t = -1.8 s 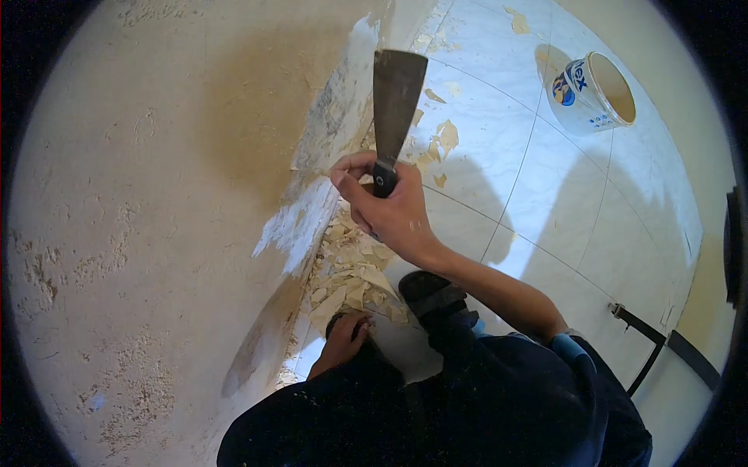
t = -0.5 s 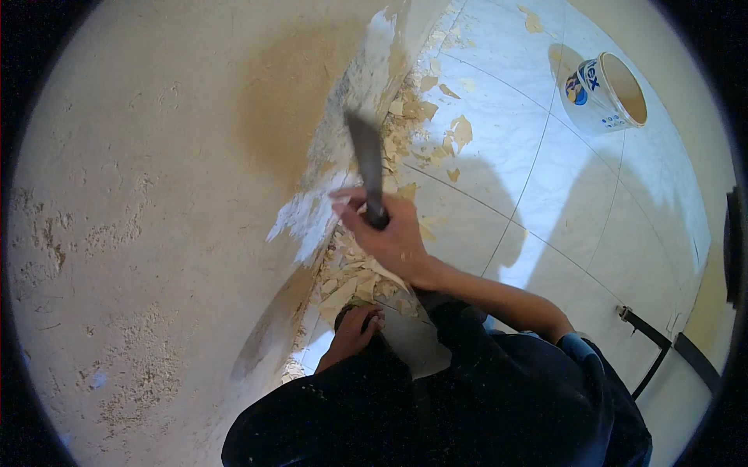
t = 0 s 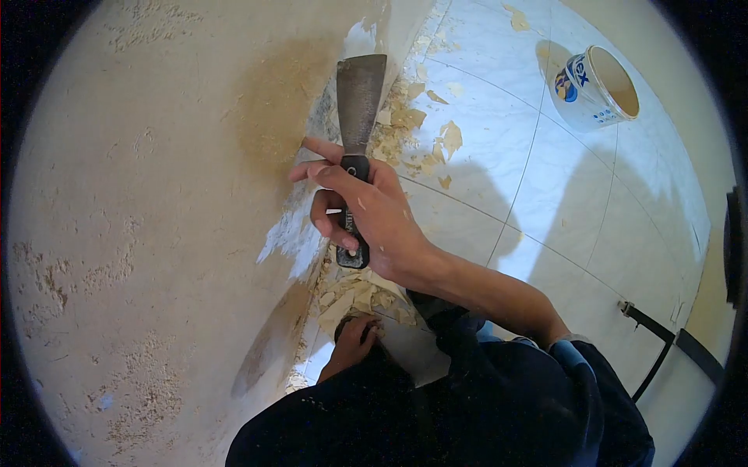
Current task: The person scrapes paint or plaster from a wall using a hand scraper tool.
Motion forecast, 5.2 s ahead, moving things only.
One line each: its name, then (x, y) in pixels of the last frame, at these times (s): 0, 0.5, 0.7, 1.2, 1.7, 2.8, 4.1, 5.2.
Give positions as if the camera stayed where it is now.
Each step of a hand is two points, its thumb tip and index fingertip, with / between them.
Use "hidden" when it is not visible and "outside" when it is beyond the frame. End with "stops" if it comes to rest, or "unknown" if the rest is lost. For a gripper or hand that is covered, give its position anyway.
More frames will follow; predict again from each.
metal scraper with black handle: (356, 149) (369, 132) (366, 125) (357, 121) (367, 121) (407, 134) (367, 114) (370, 98)
right hand: (318, 167)/(305, 154) (321, 138)/(314, 149) (314, 137)/(313, 151) (309, 137)/(309, 151) (315, 134)/(309, 144) (338, 153)/(333, 163) (313, 123)/(314, 141) (320, 114)/(327, 131)

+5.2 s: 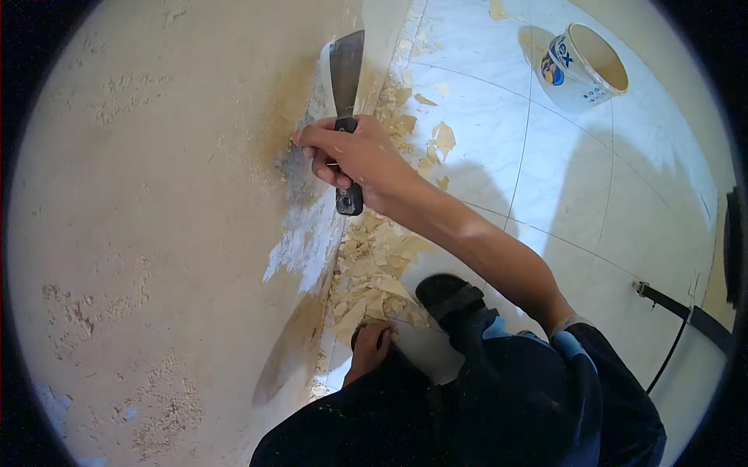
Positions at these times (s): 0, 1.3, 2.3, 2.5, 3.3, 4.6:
metal scraper with black handle: (346, 117) (409, 59) (331, 202) (329, 218) (384, 222) (325, 194)
right hand: (301, 139)/(311, 154) (386, 57)/(375, 70) (354, 240)/(330, 204) (346, 247)/(321, 209) (387, 240)/(375, 229) (358, 237)/(340, 197)

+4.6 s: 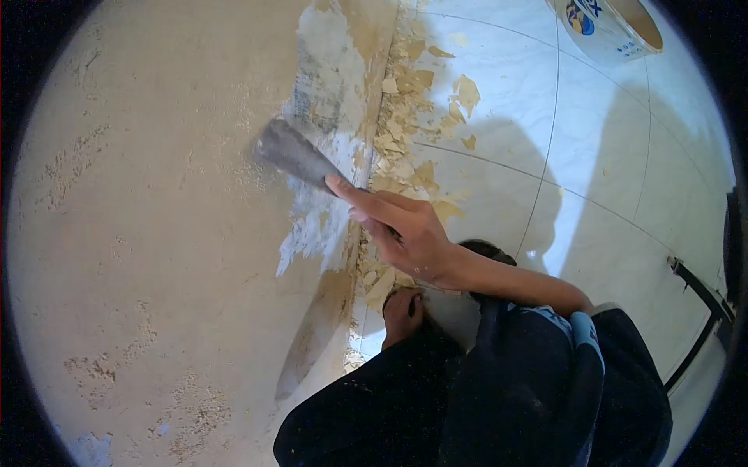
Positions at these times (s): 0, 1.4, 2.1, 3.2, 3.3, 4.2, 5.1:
metal scraper with black handle: (330, 177) (338, 121) (349, 141) (358, 253) (356, 260) (347, 284) (383, 341)
left hand: (419, 300)/(420, 294) (418, 298)/(419, 292) (419, 298)/(420, 292) (418, 298)/(416, 292) (418, 297)/(415, 290) (422, 303)/(415, 289) (400, 325)/(404, 320)
right hand: (373, 219)/(345, 182) (366, 175)/(346, 120) (376, 178)/(351, 136) (389, 267)/(363, 253) (385, 277)/(357, 268) (383, 296)/(347, 291) (344, 270)/(341, 256)

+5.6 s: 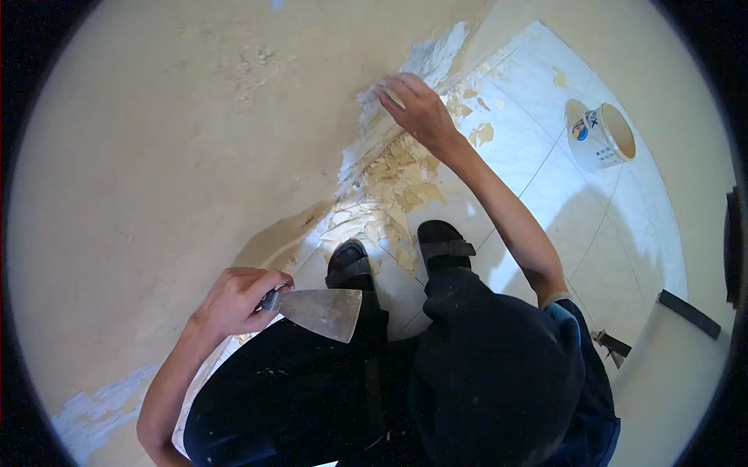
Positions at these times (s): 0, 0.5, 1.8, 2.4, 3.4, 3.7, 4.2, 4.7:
metal scraper with black handle: (292, 306) (333, 338) (376, 314) (390, 352) (366, 250) (354, 251) (303, 283) (300, 279)
left hand: (274, 300)/(284, 286) (315, 330)/(325, 316) (347, 329)/(364, 308) (367, 362)/(377, 345) (375, 260)/(376, 264) (361, 264)/(362, 267) (315, 295)/(318, 301) (308, 295)/(312, 298)
right hand: (383, 96)/(383, 87) (378, 95)/(382, 89) (373, 95)/(378, 83) (386, 81)/(376, 102) (375, 113)/(375, 110) (375, 102)/(391, 91) (381, 99)/(390, 83) (380, 99)/(385, 85)

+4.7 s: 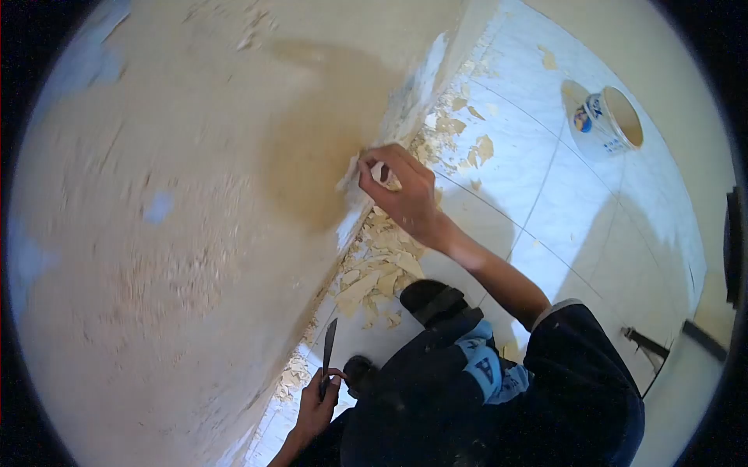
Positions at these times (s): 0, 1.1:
metal scraper with black handle: (326, 363) (375, 394)
left hand: (337, 378)/(342, 377) (373, 416)/(379, 408)

